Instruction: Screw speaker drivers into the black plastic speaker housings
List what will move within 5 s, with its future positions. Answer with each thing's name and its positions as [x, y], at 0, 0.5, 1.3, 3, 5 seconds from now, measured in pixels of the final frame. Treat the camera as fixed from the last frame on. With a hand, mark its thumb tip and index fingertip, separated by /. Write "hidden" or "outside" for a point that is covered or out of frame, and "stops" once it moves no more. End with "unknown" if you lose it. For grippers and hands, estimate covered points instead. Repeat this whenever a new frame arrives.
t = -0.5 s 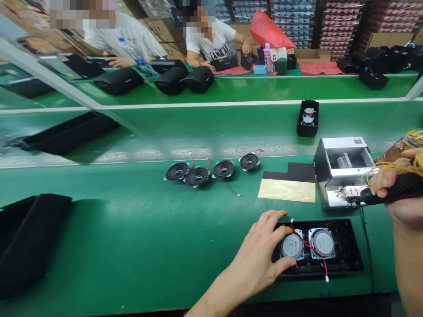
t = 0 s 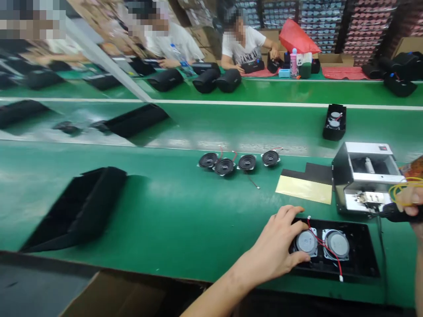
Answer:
black electric screwdriver with yellow cord: [402, 201] [371, 210] [347, 185] hidden hidden
left hand: [308, 264]/[309, 233] [311, 262]/[310, 234] [309, 260]/[311, 232] [302, 252]/[306, 227] [327, 264]/[309, 228]

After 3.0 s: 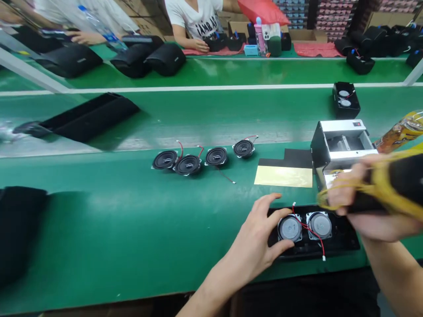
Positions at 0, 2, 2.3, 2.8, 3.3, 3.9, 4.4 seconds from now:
black electric screwdriver with yellow cord: hidden hidden [291, 205] [283, 201] [334, 192] [401, 180] outside
black housing with two silver-backed drivers: [312, 232] [315, 233] [315, 232] [316, 234] [318, 235] [319, 230] [307, 225]
left hand: [286, 241]/[288, 215] [311, 246]/[291, 216] [311, 245]/[292, 216] [311, 246]/[294, 214] [310, 246]/[295, 213] [306, 276]/[313, 218] [293, 258]/[307, 219]

